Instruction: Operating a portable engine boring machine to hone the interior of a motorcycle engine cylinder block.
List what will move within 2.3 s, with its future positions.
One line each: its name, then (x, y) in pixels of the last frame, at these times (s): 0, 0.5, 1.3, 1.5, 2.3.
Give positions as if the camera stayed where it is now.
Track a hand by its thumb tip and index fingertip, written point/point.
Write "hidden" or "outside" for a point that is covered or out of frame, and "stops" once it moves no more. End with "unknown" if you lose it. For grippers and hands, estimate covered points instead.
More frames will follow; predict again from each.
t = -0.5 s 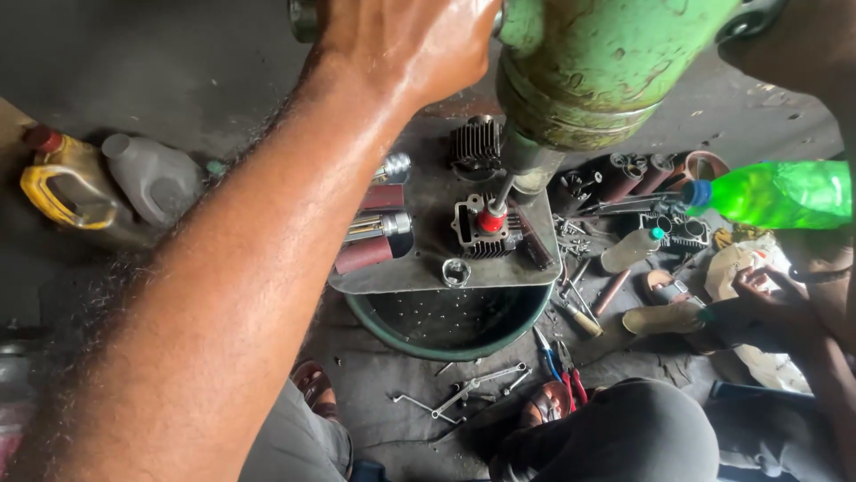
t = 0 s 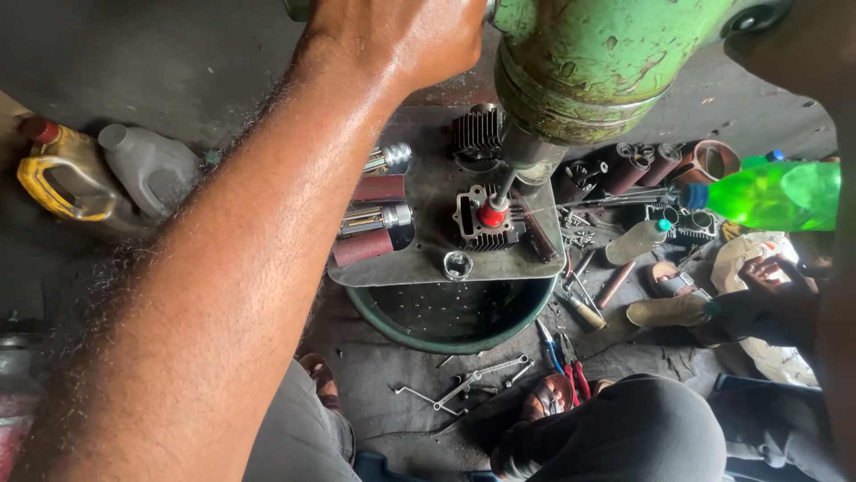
green portable boring machine with honing head: (586, 56) (579, 63) stops
right hand: (734, 39)/(761, 49) (714, 53)/(730, 17) (715, 60)/(732, 13) (719, 65)/(736, 35) (710, 60)/(731, 10)

